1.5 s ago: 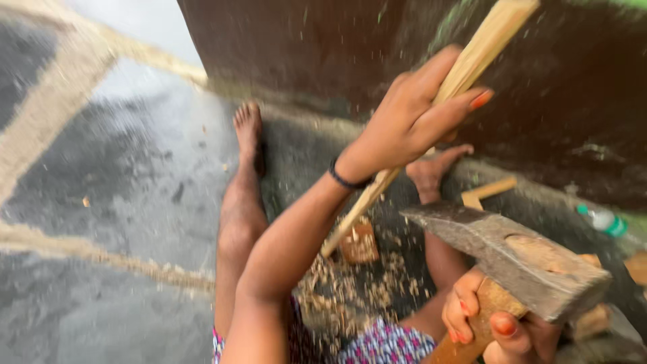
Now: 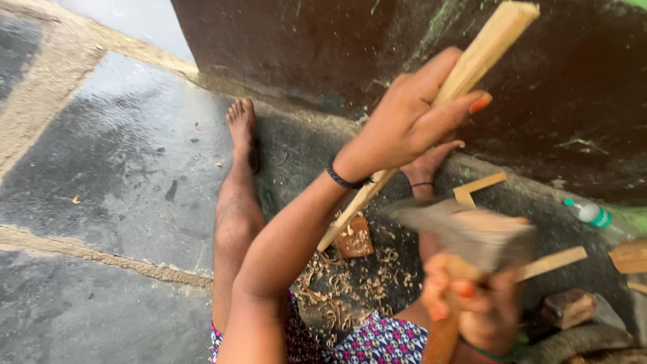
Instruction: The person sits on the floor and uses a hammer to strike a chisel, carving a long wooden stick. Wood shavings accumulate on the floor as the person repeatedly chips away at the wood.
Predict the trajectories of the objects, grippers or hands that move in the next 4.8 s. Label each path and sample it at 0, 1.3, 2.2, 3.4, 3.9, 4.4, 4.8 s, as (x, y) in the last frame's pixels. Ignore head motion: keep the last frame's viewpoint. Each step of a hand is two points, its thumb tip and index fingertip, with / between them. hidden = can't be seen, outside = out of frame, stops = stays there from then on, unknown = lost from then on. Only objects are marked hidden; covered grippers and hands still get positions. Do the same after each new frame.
long wooden stick: (429, 119) (416, 113) (389, 111) (403, 116) (401, 108) (412, 114) (414, 116)
hammer-like adze with wooden handle: (463, 265) (481, 261) (372, 243) (454, 270) (454, 245) (400, 239) (427, 255)
left hand: (479, 100)/(467, 84) (466, 85)/(460, 65) (444, 63)/(437, 47) (457, 87)/(448, 71) (450, 76)/(441, 63) (461, 88)/(456, 61) (466, 88)/(461, 56)
right hand: (464, 279)/(466, 225) (482, 282)/(494, 229) (367, 234)/(380, 200) (460, 269)/(458, 224) (457, 258)/(438, 235) (402, 236)/(418, 195) (409, 236)/(404, 231)

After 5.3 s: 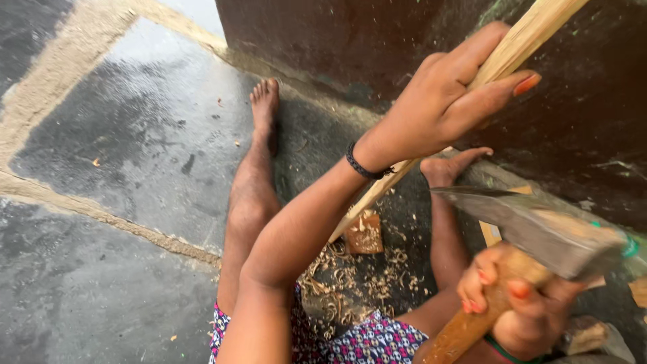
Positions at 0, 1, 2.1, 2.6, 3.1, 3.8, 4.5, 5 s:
long wooden stick: (450, 113) (422, 123) (443, 108) (437, 122) (416, 111) (403, 111) (411, 114) (441, 113)
hammer-like adze with wooden handle: (518, 268) (395, 250) (515, 264) (410, 250) (390, 238) (396, 236) (405, 238) (430, 252)
left hand: (514, 86)/(516, 50) (485, 60)/(490, 31) (498, 77)/(495, 53) (508, 78)/(512, 47) (483, 48)/(479, 32) (475, 42)/(481, 11) (466, 47)/(474, 4) (507, 69)/(513, 26)
right hand: (519, 291)/(521, 253) (389, 243)/(404, 209) (511, 279)/(481, 265) (405, 239)/(415, 220) (387, 225)/(405, 189) (392, 222)/(417, 181) (396, 231)/(415, 186) (411, 234)/(425, 200)

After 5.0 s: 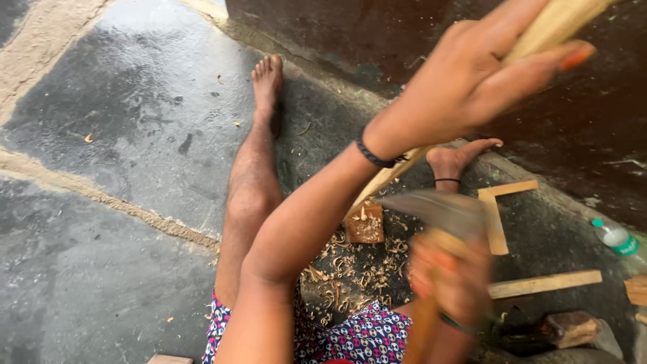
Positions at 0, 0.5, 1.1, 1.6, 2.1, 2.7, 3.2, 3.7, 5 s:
long wooden stick: (467, 106) (468, 105) (451, 109) (468, 112) (457, 107) (453, 109) (439, 95) (392, 125) (382, 83)
hammer-like adze with wooden handle: (440, 253) (501, 266) (507, 260) (412, 239) (400, 233) (449, 259) (409, 224) (378, 217) (381, 223)
left hand: (551, 58)/(564, 7) (557, 67)/outside (543, 50)/outside (564, 63)/outside (573, 56)/(598, 17) (545, 49)/outside (524, 28)/(522, 13) (471, 1)/(467, 12) outside
right hand: (421, 233)/(436, 197) (490, 285)/(506, 228) (512, 275)/(558, 227) (412, 235)/(436, 187) (390, 231)/(397, 211) (451, 262)/(436, 236) (478, 134)/(492, 146) (473, 158)/(480, 164) (373, 213)/(379, 200)

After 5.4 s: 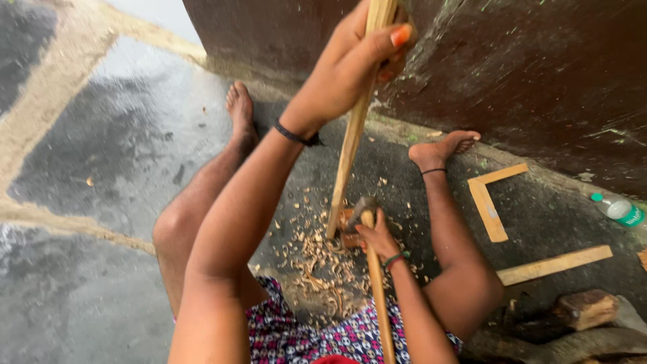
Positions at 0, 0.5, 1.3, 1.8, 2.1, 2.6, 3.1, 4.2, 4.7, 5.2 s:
long wooden stick: (356, 116) (380, 112) (352, 103) (381, 112) (380, 117) (397, 139) (391, 115) (378, 116) (381, 118) (388, 117)
hammer-like adze with wooden handle: (370, 243) (365, 240) (366, 236) (458, 218) (456, 258) (403, 243) (473, 267) (434, 255) (393, 241) (393, 239)
left hand: (398, 30)/(396, 38) (428, 26)/(423, 39) (401, 19)/(401, 18) (434, 55)/(429, 54) (432, 86)/(433, 79) (460, 118)/(474, 71) (447, 92)/(449, 58) (425, 87)/(436, 43) (428, 92)/(436, 58) (436, 83)/(444, 71)
right hand: (356, 224)/(368, 208) (353, 229)/(367, 200) (356, 226)/(365, 199) (464, 211)/(486, 159) (452, 259)/(480, 177) (394, 232)/(411, 182) (463, 271)/(510, 193) (434, 254)/(460, 188) (383, 225)/(404, 176) (381, 225)/(390, 219)

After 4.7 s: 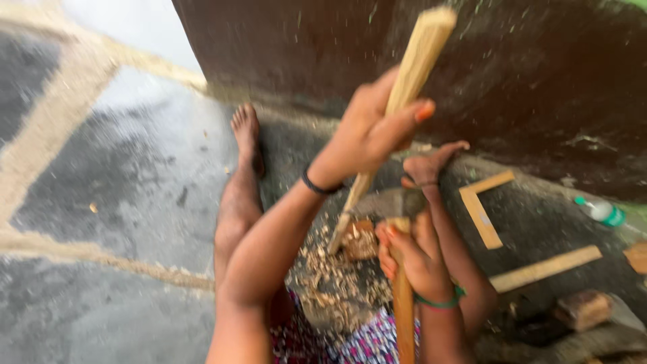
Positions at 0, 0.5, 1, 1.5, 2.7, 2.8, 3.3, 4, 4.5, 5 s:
long wooden stick: (386, 131) (391, 130) (407, 120) (394, 131) (406, 132) (405, 130) (392, 129) (386, 136) (402, 131) (380, 112)
hammer-like adze with wooden handle: (400, 243) (398, 242) (477, 257) (456, 253) (407, 243) (433, 251) (389, 239) (400, 233) (391, 242) (484, 236)
left hand: (426, 108)/(430, 79) (432, 100)/(438, 89) (448, 103)/(456, 73) (434, 105)/(441, 84) (450, 106)/(452, 76) (452, 105)/(454, 77) (435, 91)/(442, 54) (421, 92)/(422, 81) (436, 93)/(437, 86) (419, 72)/(416, 68)
right hand: (390, 228)/(405, 183) (386, 230)/(394, 224) (481, 260)/(503, 195) (455, 253)/(474, 185) (396, 228)/(401, 195) (428, 246)/(443, 192) (376, 224)/(389, 188) (386, 221)/(397, 178) (383, 227)/(392, 187) (480, 237)/(497, 178)

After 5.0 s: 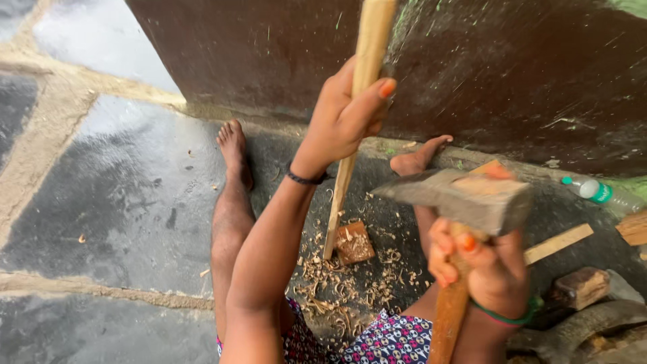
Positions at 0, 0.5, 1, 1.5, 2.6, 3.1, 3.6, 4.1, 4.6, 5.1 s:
long wooden stick: (355, 126) (353, 132) (342, 134) (367, 132) (356, 136) (362, 141) (346, 138) (370, 126) (363, 134) (355, 132)
hammer-like adze with wooden handle: (465, 239) (421, 230) (387, 237) (378, 245) (446, 243) (393, 244) (362, 260) (419, 248) (440, 248) (376, 245)
left hand: (387, 86)/(385, 83) (381, 87)/(384, 74) (368, 87)/(368, 67) (402, 93)/(402, 61) (391, 86)/(391, 52) (402, 95)/(399, 63) (380, 80)/(381, 55) (409, 91)/(413, 57) (399, 94)/(401, 59) (392, 90)/(392, 57)
right hand: (461, 240)/(473, 181) (414, 222)/(426, 167) (375, 221)/(387, 184) (364, 231)/(372, 192) (438, 244)/(462, 188) (383, 233)/(391, 190) (349, 248)/(354, 218) (414, 246)/(426, 194) (435, 241)/(457, 187) (361, 232)/(365, 194)

